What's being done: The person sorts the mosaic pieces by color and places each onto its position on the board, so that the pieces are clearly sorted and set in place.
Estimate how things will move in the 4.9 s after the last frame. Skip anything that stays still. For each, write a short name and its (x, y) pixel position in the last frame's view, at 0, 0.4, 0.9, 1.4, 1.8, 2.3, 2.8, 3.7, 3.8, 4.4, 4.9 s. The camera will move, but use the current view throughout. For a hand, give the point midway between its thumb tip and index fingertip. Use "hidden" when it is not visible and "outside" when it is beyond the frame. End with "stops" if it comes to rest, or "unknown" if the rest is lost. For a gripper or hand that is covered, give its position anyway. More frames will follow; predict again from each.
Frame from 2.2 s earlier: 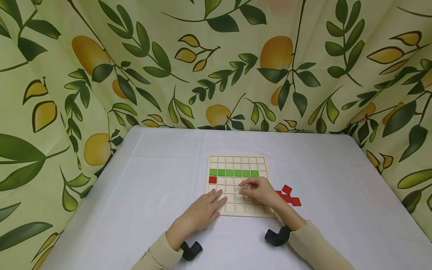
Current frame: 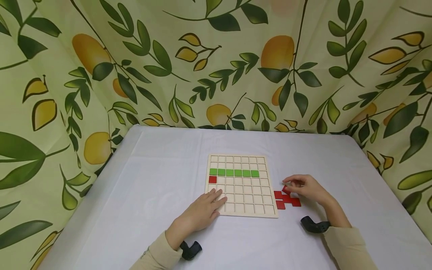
red square tile: (287, 190) (287, 190) (287, 190) (285, 187) (285, 187) (285, 187) (282, 185) (274, 183) (273, 182) (267, 182) (262, 183)
right hand: (287, 187) (290, 189) (292, 191) (290, 189) (290, 189) (291, 189) (288, 186) (279, 184) (278, 184) (272, 184) (267, 185)

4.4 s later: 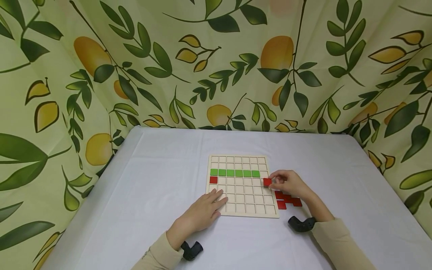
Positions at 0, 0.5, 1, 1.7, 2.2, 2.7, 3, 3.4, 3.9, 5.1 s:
red square tile: (267, 182) (263, 183) (258, 183) (249, 183) (244, 184) (238, 184) (234, 185) (230, 184) (225, 182) (222, 180)
right hand: (273, 184) (267, 185) (263, 186) (254, 186) (249, 187) (242, 187) (238, 187) (234, 187) (228, 184) (225, 182)

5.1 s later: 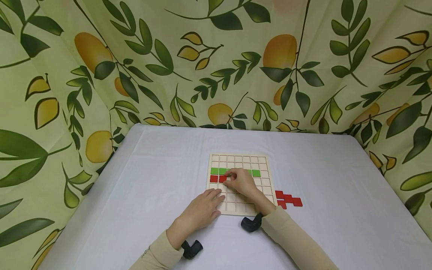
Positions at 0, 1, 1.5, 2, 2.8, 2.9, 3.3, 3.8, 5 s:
right hand: (226, 181) (230, 183) (237, 187) (245, 188) (264, 190) (266, 190) (275, 195) (286, 197) (301, 202)

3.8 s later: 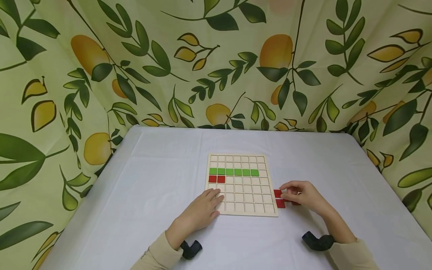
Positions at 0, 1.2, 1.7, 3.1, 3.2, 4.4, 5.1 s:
red square tile: (296, 203) (296, 203) (295, 201) (295, 198) (295, 197) (285, 189) (279, 186)
right hand: (284, 196) (299, 201) (300, 203) (301, 200) (302, 200) (292, 192) (284, 189)

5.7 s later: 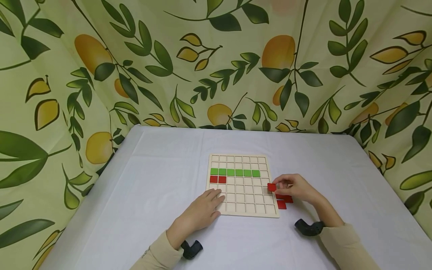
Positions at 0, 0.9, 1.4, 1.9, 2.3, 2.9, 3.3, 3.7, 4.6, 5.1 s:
red square tile: (271, 187) (262, 188) (255, 186) (248, 184) (244, 183) (240, 181) (237, 181) (235, 180) (231, 179) (231, 180)
right hand: (278, 190) (268, 191) (260, 190) (253, 188) (249, 187) (245, 185) (242, 184) (239, 183) (235, 182) (234, 182)

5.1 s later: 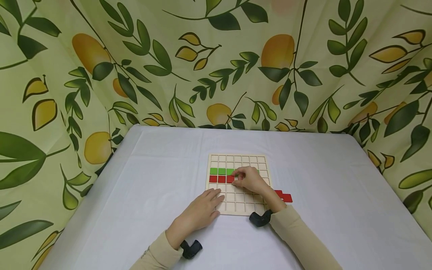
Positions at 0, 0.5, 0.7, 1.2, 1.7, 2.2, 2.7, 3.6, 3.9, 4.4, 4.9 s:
right hand: (234, 181) (234, 181) (234, 181) (234, 182) (238, 184) (246, 189) (253, 192) (265, 195) (271, 194) (278, 190) (282, 192)

